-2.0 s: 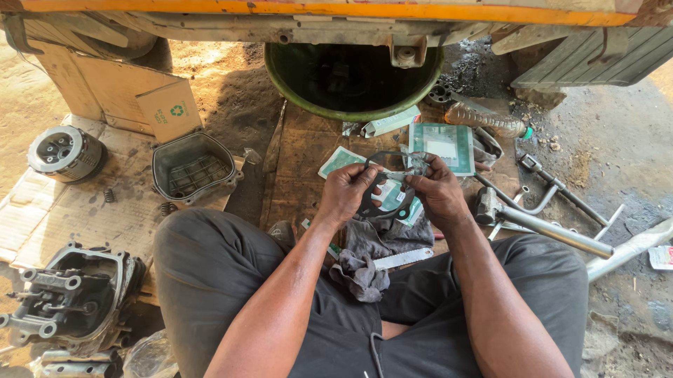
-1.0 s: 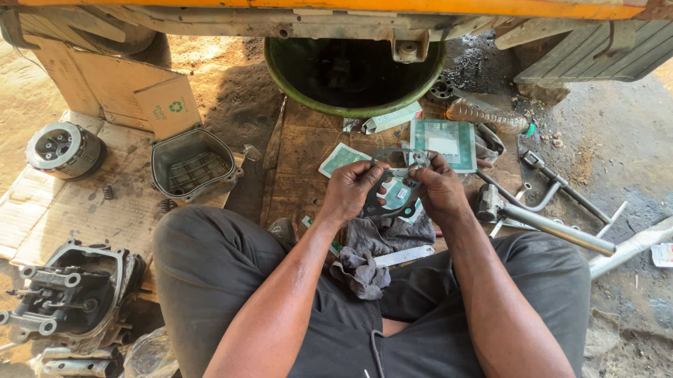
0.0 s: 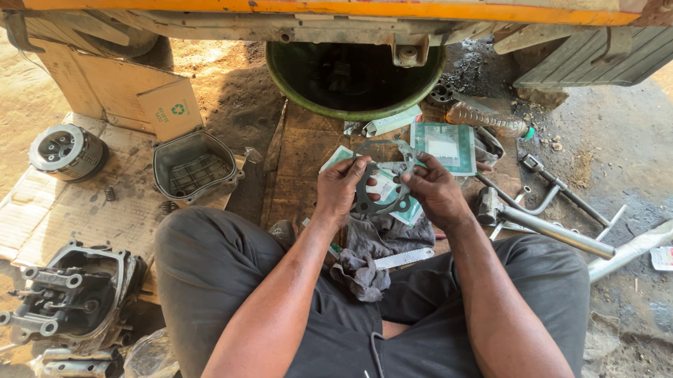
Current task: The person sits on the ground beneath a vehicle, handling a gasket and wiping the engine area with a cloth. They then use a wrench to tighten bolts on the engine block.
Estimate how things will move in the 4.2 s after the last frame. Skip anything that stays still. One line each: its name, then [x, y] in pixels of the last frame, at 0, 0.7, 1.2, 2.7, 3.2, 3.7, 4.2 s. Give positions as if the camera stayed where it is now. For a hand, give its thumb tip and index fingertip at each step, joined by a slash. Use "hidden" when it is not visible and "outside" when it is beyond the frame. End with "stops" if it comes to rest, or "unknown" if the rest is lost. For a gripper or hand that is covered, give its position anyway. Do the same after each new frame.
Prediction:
dark grey metal cylinder gasket: [384, 178] [400, 164] [395, 162] [468, 200] [465, 207] [464, 212] [418, 146]
left hand: [363, 164]/[369, 161] [378, 179]/[378, 178] [376, 170]/[377, 177] [417, 226]/[415, 227] [429, 243]/[426, 241] [435, 255]/[436, 250] [376, 175]/[378, 156]
right hand: [406, 174]/[406, 156] [423, 165]/[427, 152] [421, 165]/[427, 150] [496, 181]/[496, 166] [497, 194]/[490, 171] [496, 195]/[491, 177] [454, 162]/[454, 146]

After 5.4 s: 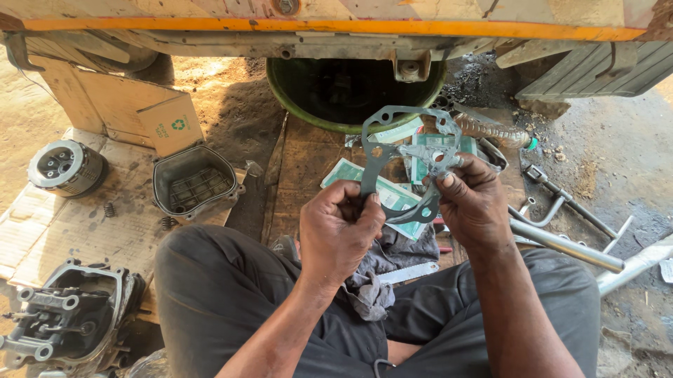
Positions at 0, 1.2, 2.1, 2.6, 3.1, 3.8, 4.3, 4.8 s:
dark grey metal cylinder gasket: [408, 165] [393, 160] [384, 204] [392, 219] [389, 225] [396, 213] [390, 197] [394, 191]
left hand: [379, 199]/[375, 205] [365, 186]/[367, 182] [361, 194]/[363, 191] [376, 206]/[379, 208] [379, 205]/[376, 203] [376, 203]/[376, 203] [360, 184]/[360, 182] [361, 183]/[364, 181]
right hand: [447, 177]/[448, 165] [405, 185]/[408, 185] [418, 195]/[421, 166] [389, 206]/[387, 188] [391, 204]/[388, 196] [400, 192]/[402, 200] [409, 193]/[409, 169] [429, 171]/[419, 161]

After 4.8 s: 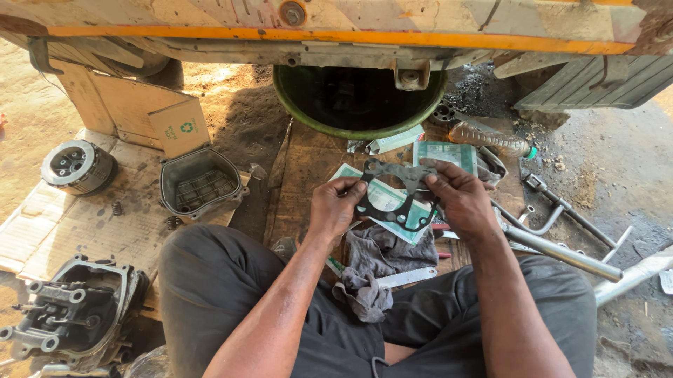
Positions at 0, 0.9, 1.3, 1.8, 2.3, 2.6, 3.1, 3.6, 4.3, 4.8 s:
dark grey metal cylinder gasket: [395, 194] [398, 196] [397, 190] [393, 215] [397, 220] [390, 218] [387, 225] [387, 223] [385, 215] [380, 215]
left hand: [363, 187]/[366, 184] [366, 191]/[367, 193] [365, 190]/[367, 191] [385, 197]/[386, 183] [385, 195]/[384, 189] [370, 192]/[369, 188] [376, 197]/[375, 196] [377, 188]/[376, 203] [376, 197]/[368, 199] [378, 212]/[364, 209]
right hand: [430, 175]/[421, 166] [415, 191]/[420, 164] [423, 181]/[424, 169] [400, 191]/[400, 189] [399, 187]/[400, 185] [401, 190]/[403, 190] [388, 193]/[388, 193] [380, 197]/[386, 197] [390, 206]/[396, 186] [380, 209]/[383, 195]

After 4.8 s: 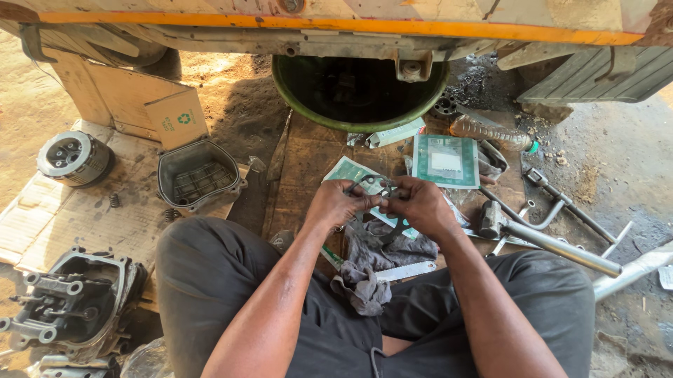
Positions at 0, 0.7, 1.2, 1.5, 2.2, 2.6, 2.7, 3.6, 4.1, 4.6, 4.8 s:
dark grey metal cylinder gasket: [381, 208] [362, 182] [359, 176] [370, 176] [371, 172] [373, 172] [373, 172] [363, 165] [383, 194] [385, 200] [386, 200]
small sealant tube with red label: hidden hidden [456, 181] [438, 188] [388, 178] [387, 181] [389, 180] hidden hidden hidden hidden
left hand: [378, 205]/[365, 202] [353, 174]/[349, 173] [351, 172]/[349, 169] [355, 177]/[355, 167] [362, 175]/[363, 169] [367, 178]/[369, 168] [367, 179]/[369, 169] [349, 165]/[350, 156] [373, 184]/[377, 180] [381, 194]/[382, 187] [380, 192]/[381, 186]
right hand: [381, 202]/[383, 188] [436, 203]/[442, 189] [467, 163]/[475, 157] [444, 165]/[424, 170] [388, 185]/[390, 200] [387, 187]/[394, 206] [390, 187]/[395, 203] [444, 198]/[445, 184] [397, 188]/[403, 178] [400, 205]/[407, 204] [405, 182]/[408, 193]

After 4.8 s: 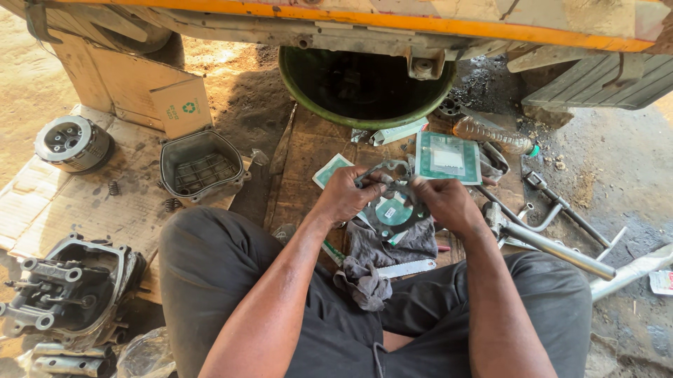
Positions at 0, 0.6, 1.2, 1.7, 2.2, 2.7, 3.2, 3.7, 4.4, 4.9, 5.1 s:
dark grey metal cylinder gasket: [391, 197] [398, 191] [396, 204] [385, 169] [399, 148] [395, 150] [389, 148] [404, 150] [402, 165] [397, 165] [396, 165]
left hand: [385, 189]/[387, 183] [380, 184]/[379, 173] [377, 186]/[380, 180] [357, 161]/[360, 154] [382, 178]/[373, 153] [372, 173]/[381, 171] [380, 178]/[376, 164] [373, 168]/[377, 167] [372, 163]/[373, 167] [372, 164]/[367, 181] [370, 171]/[372, 178]
right hand: [411, 180]/[413, 191] [421, 179]/[418, 175] [436, 164]/[430, 172] [410, 187]/[410, 197] [412, 174]/[405, 176] [406, 175]/[400, 169] [400, 179]/[396, 182] [410, 175]/[404, 186] [416, 182]/[422, 165] [413, 183]/[418, 164] [419, 176]/[419, 167]

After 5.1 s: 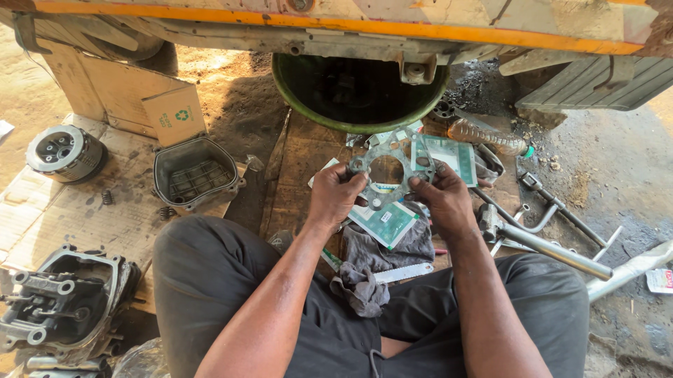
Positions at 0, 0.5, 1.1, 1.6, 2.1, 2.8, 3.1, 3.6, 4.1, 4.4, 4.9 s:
dark grey metal cylinder gasket: [390, 169] [384, 166] [383, 170] [385, 171] [381, 178] outside outside outside outside outside outside
left hand: [365, 175]/[367, 182] [349, 159]/[354, 152] [346, 162]/[346, 152] [339, 159]/[335, 142] [348, 187]/[345, 171] outside outside outside outside outside outside
right hand: [413, 179]/[414, 170] [437, 176]/[421, 176] [430, 187]/[415, 170] [430, 179]/[421, 173] [427, 194]/[423, 186] outside outside outside outside outside outside

